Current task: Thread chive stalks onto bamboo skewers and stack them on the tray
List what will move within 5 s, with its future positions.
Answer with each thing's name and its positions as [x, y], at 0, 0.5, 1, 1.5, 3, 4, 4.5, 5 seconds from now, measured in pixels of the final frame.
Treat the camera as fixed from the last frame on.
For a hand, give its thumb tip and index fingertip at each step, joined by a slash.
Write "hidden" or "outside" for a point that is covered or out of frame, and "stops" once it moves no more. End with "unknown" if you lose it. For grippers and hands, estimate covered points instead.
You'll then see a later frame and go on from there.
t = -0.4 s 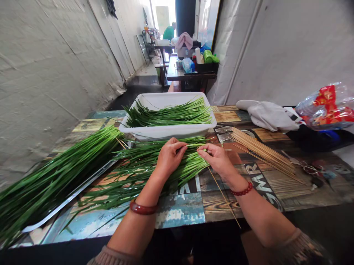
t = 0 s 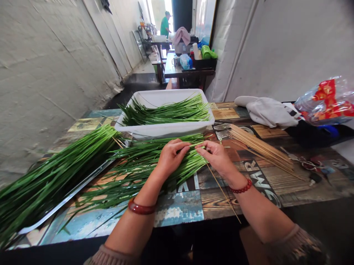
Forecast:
bamboo skewer threaded with chives: [178, 171] [179, 169] [179, 171] [179, 171] [179, 175] [167, 163] [108, 172] outside
left hand: [189, 147]/[193, 147] [189, 145]/[192, 145] [189, 146]/[192, 146] [189, 147]/[193, 147] [190, 151]/[193, 152] [180, 140]/[177, 142] [103, 136]/[101, 132] unknown
right hand: [196, 149]/[195, 149] [197, 151]/[193, 147] [197, 151]/[192, 148] [197, 151]/[193, 148] [196, 153]/[197, 146] [213, 136]/[202, 139] [150, 122]/[147, 128] unknown

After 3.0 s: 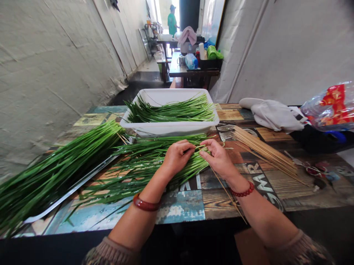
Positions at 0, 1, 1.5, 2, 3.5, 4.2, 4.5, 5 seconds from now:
bamboo skewer threaded with chives: [181, 173] [171, 161] [118, 165] [11, 247] [106, 215] [179, 104] [117, 147] [129, 186]
left hand: [194, 150]/[197, 151] [185, 139]/[181, 141] [116, 130]/[113, 126] unknown
right hand: [200, 152]/[201, 146] [218, 136]/[206, 138] [161, 118]/[157, 124] unknown

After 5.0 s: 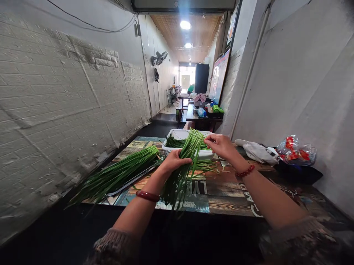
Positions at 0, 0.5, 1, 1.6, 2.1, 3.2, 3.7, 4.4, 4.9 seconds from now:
bamboo skewer threaded with chives: [184, 163] [195, 175] [206, 190] [192, 176] [194, 181] [197, 172] stops
left hand: [194, 162]/[192, 158] [198, 161]/[198, 158] [215, 186]/[216, 184] [194, 176]/[200, 168] [205, 164]/[206, 164] [206, 156]/[204, 159] stops
right hand: [205, 141]/[205, 145] [213, 163]/[214, 166] [225, 176]/[224, 177] [207, 168]/[203, 171] [210, 173]/[209, 174] [207, 161]/[205, 159] stops

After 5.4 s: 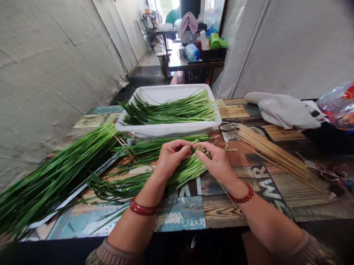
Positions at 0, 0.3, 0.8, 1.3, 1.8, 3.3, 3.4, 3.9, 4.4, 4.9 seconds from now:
bamboo skewer threaded with chives: [180, 175] [179, 176] [179, 176] [179, 176] [179, 177] [181, 175] [181, 176] [162, 171] [101, 210] hidden
left hand: [193, 147]/[194, 148] [192, 148]/[193, 149] [192, 147]/[190, 150] [191, 148]/[190, 150] [192, 149]/[192, 152] [198, 154]/[195, 155] [199, 155]/[195, 154] [177, 142]/[174, 138] [99, 143]/[131, 150] unknown
right hand: [197, 152]/[192, 147] [197, 152]/[192, 148] [196, 152]/[193, 147] [197, 154]/[195, 144] [197, 153]/[196, 146] [199, 147]/[198, 151] [199, 146]/[198, 151] [197, 154]/[193, 151] [186, 147]/[175, 151] unknown

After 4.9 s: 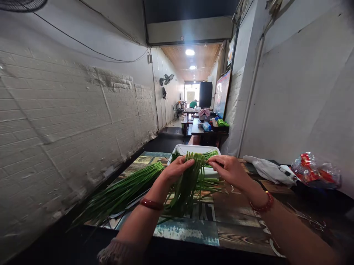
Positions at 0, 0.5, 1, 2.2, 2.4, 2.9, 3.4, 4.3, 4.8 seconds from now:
bamboo skewer threaded with chives: [187, 180] [185, 189] [184, 183] [137, 155] [137, 176] [127, 176] [125, 173] [128, 175] [125, 171]
left hand: [195, 162]/[201, 162] [197, 166]/[204, 170] [196, 181]/[201, 173] unknown
right hand: [210, 163]/[206, 166] [209, 167]/[207, 173] [209, 163]/[208, 167] [162, 155]/[161, 156] [157, 172]/[156, 169] [152, 172]/[153, 171] [151, 173]/[152, 171] [155, 176]/[152, 173] [156, 173]/[156, 172]

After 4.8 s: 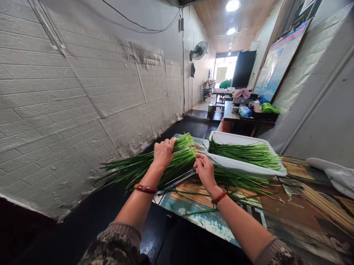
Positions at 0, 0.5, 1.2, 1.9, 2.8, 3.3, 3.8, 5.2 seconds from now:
bamboo skewer threaded with chives: [167, 152] [170, 163] [173, 159] [176, 158] [191, 155] stops
small bunch of loose chives: [238, 180] [238, 180] [238, 180] [238, 180] [273, 200] [261, 188] [270, 187] [247, 185]
left hand: [172, 153]/[175, 140] [187, 167]/[181, 152] [192, 161]/[186, 148] [191, 157]/[188, 149] [228, 210]/[234, 193] [235, 208]/[236, 203] [243, 186]/[238, 182] [257, 160]/[257, 155]
right hand: [196, 159]/[195, 157] [197, 169]/[196, 168] [202, 168]/[201, 164] [206, 170]/[204, 165] [258, 206]/[254, 188] [249, 174]/[248, 173] [277, 186]/[270, 182] [292, 177]/[285, 173]

